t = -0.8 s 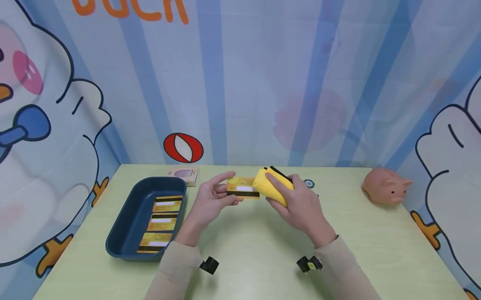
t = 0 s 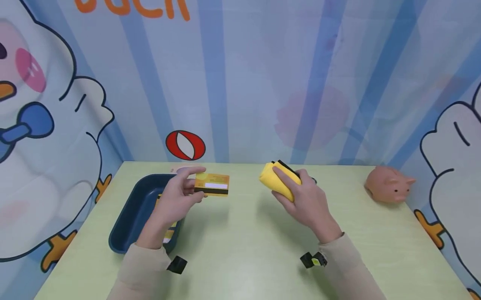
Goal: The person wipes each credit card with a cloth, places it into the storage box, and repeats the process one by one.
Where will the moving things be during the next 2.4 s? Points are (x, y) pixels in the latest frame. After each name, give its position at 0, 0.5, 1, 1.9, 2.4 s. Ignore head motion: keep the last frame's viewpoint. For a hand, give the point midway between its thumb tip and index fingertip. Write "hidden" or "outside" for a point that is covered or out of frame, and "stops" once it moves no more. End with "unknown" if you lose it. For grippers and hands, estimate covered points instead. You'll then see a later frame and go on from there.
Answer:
gold credit card with black stripe: (212, 184) (164, 187) (155, 220) (157, 236) (158, 235)
yellow cloth with black trim: (280, 180) (280, 180) (281, 180) (302, 191) (328, 217)
left hand: (207, 178) (164, 183) (156, 210) (156, 224) (165, 212)
right hand: (271, 180) (271, 180) (273, 180) (291, 188) (314, 202)

